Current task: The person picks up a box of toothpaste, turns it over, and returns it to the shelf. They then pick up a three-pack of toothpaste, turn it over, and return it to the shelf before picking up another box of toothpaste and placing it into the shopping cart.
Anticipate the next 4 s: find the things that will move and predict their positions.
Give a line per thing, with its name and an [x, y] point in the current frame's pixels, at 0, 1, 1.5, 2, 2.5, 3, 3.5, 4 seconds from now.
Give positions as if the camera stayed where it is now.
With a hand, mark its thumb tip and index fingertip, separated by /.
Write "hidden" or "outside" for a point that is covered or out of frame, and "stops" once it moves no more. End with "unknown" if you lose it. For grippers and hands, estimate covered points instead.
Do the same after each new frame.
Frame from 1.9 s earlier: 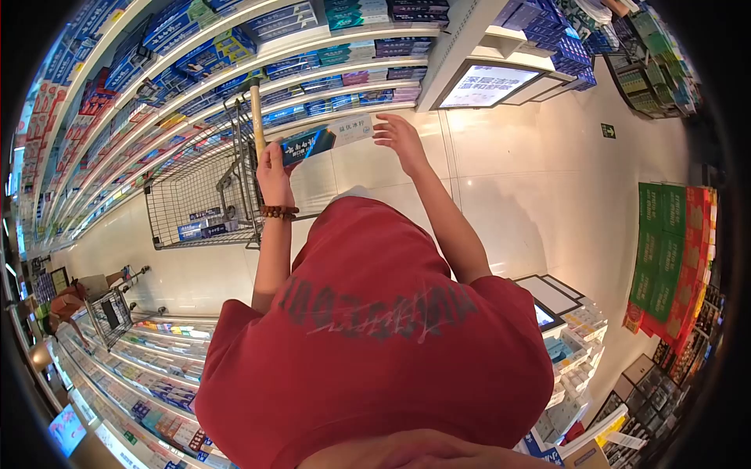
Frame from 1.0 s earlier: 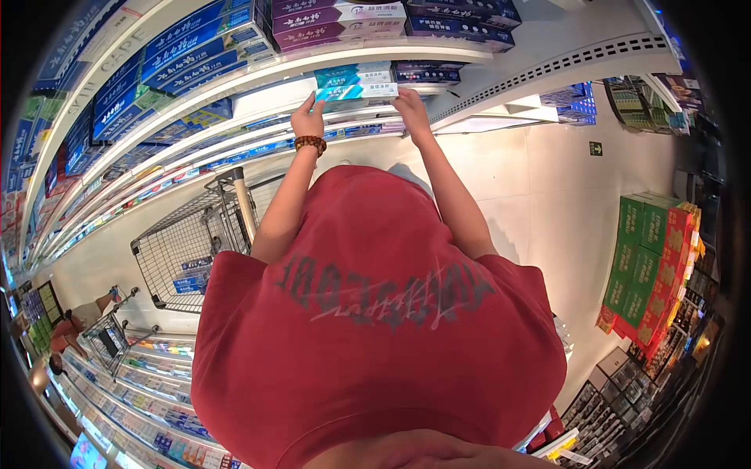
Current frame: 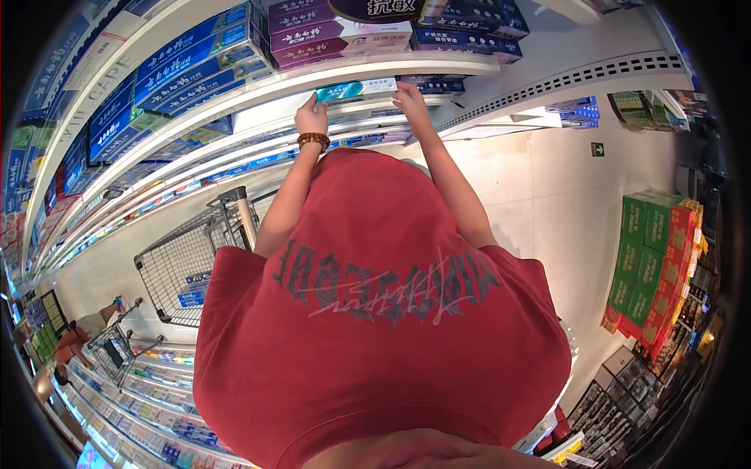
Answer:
wire shopping cart: [194, 263] [194, 263] [194, 263] [194, 263] [194, 263] [217, 286] [255, 298] [299, 299]
left hand: [323, 102]/[313, 93] [324, 100]/[314, 92] [325, 100]/[315, 92] [324, 100]/[313, 94] [248, 177]/[248, 182] [282, 280]/[272, 291] [327, 290]/[319, 278] [285, 310]/[286, 308]
right hand: [393, 93]/[395, 84] [393, 93]/[396, 83] [394, 92]/[396, 82] [393, 94]/[394, 83] [417, 122]/[410, 136] [411, 216]/[412, 231] [358, 289]/[353, 273] [395, 292]/[398, 285]

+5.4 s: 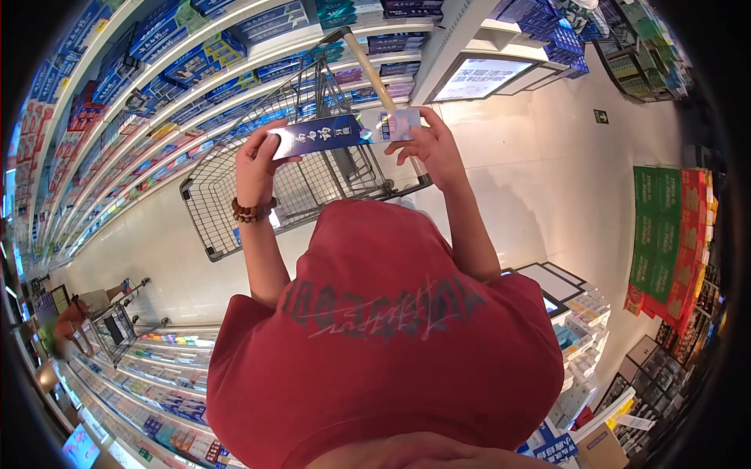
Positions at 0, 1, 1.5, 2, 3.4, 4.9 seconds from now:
purple and navy toothpaste box: [345, 131] [368, 153] [371, 169] [377, 172] [389, 168] [481, 92]
left hand: [276, 136]/[285, 120] [289, 135]/[303, 152] [296, 149]/[308, 194] [304, 145]/[324, 187] [314, 147]/[332, 170] [473, 95]/[454, 76]
right hand: [413, 127]/[404, 112] [442, 137]/[402, 144] [457, 150]/[427, 132] [469, 161]/[439, 144] [459, 162]/[462, 134] [550, 114]/[551, 92]

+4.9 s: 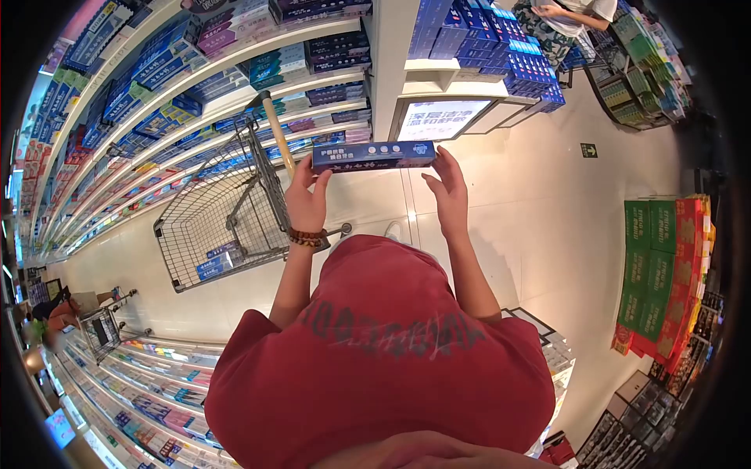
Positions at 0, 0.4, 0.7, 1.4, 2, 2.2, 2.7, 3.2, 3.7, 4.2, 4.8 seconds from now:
purple and navy toothpaste box: [373, 155] [324, 76] [314, 28] [325, 9] [325, 5] [326, 6] [328, 4] [328, 4] [328, 4] [326, 2] outside
left hand: [327, 172]/[310, 155] [286, 92]/[265, 81] [282, 40]/[262, 37] [297, 22]/[273, 18] [303, 25]/[274, 12] [305, 26]/[276, 14] [305, 26]/[278, 14] [305, 27]/[281, 17] [305, 26]/[281, 16] [292, 32]/[277, 16] [264, 107]/[269, 105]
right hand: [429, 178]/[439, 148] [371, 91]/[384, 58] [342, 35]/[360, 2] [336, 17]/outside [342, 7]/outside [344, 9]/outside [341, 8]/outside [344, 7]/outside [344, 7]/outside [341, 10]/outside [342, 66]/[342, 69]

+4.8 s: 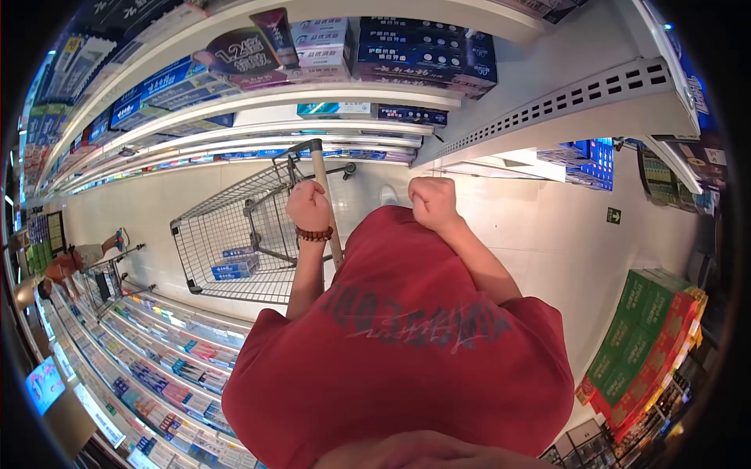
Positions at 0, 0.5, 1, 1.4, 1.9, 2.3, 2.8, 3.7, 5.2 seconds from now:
purple and navy toothpaste box: [238, 252] [238, 252] [238, 252] [238, 252] [301, 265] [299, 242] [278, 270] [270, 325] [287, 326]
wire shopping cart: [246, 232] [276, 280] [292, 314] [272, 283] [301, 253] [305, 249] [291, 314] stops
left hand: [313, 191]/[320, 189] [357, 264]/[340, 260] [369, 298]/[371, 287] [270, 269]/[270, 264] [290, 265]/[289, 260] [291, 254]/[288, 243] [244, 288]/[251, 277] [242, 357]/[212, 320] [240, 321]/[242, 308]
right hand: [421, 189]/[420, 196] [416, 273]/[414, 275] [392, 294]/[397, 277] [419, 291]/[425, 282] [453, 293]/[463, 288] [461, 292]/[471, 289] [425, 292]/[432, 280] [309, 352]/[314, 319] [318, 355]/[312, 333]

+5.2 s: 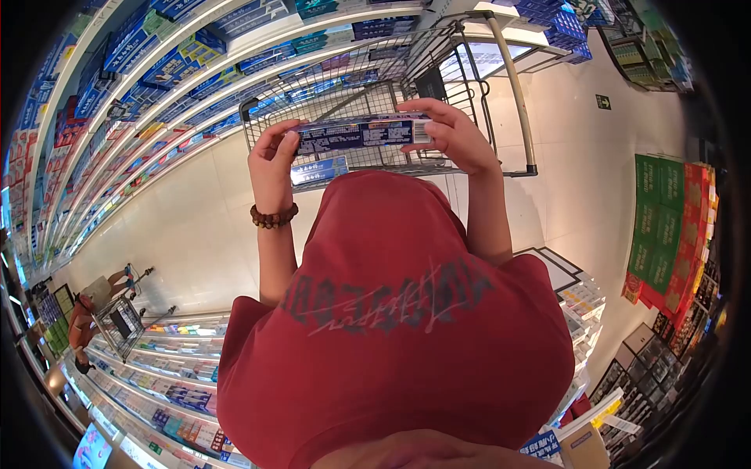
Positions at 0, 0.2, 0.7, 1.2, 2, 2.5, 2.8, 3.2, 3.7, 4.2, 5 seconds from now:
purple and navy toothpaste box: [361, 135] [361, 131] [371, 129] [370, 131] [373, 132] [372, 148] [372, 132] [376, 119] [350, 125] [348, 107] outside
left hand: [295, 134]/[296, 121] [287, 130]/[296, 113] [286, 145]/[295, 116] [283, 146]/[293, 117] [284, 147]/[299, 124] [279, 139]/[309, 129] [288, 137]/[306, 121] [305, 145]/[306, 118] [293, 154]/[276, 120] [301, 129]/[284, 106] [385, 12]/outside
right hand: [424, 123]/[404, 107] [430, 118]/[408, 103] [458, 108]/[420, 91] [459, 110]/[421, 95] [461, 106]/[424, 107] [451, 102]/[423, 130] [454, 104]/[421, 115] [449, 118]/[430, 91] [409, 129]/[409, 86] [399, 105]/[402, 85] outside

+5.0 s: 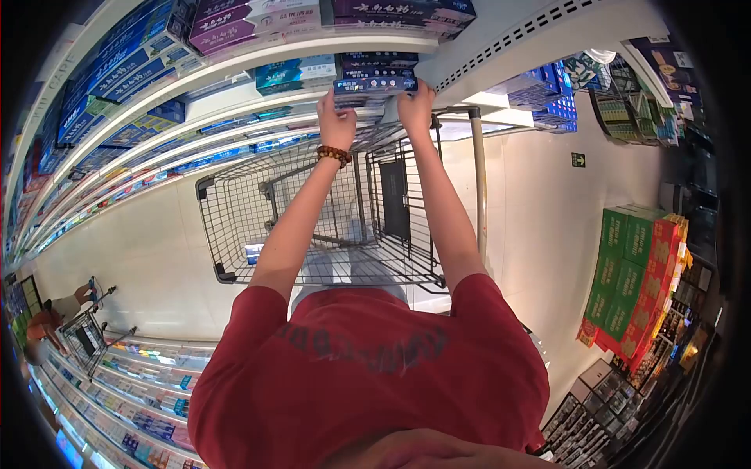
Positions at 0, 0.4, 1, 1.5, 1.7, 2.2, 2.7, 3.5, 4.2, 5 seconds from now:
purple and navy toothpaste box: [375, 84] [376, 74] [379, 70] stops
blue toothpaste multipack: [257, 253] [257, 253] [257, 253] [257, 253] [257, 253] [257, 253] [257, 253] [258, 238] [221, 360] [153, 381]
left hand: [350, 111]/[332, 88] [364, 100]/[340, 80] [365, 98]/[341, 79] [368, 98]/[341, 76] [369, 98]/[341, 76] [358, 126]/[365, 116] [242, 291]/[244, 295] [206, 344]/[210, 344] [190, 316]/[219, 313] [126, 367]/[129, 341]
right hand: [402, 93]/[419, 78] [394, 81]/[417, 65] [387, 88]/[404, 67] [387, 94]/[399, 68] [387, 95]/[399, 68] [397, 109]/[396, 103] [311, 245]/[314, 242] [263, 245]/[262, 217] [243, 346]/[204, 298] [247, 408]/[210, 335]

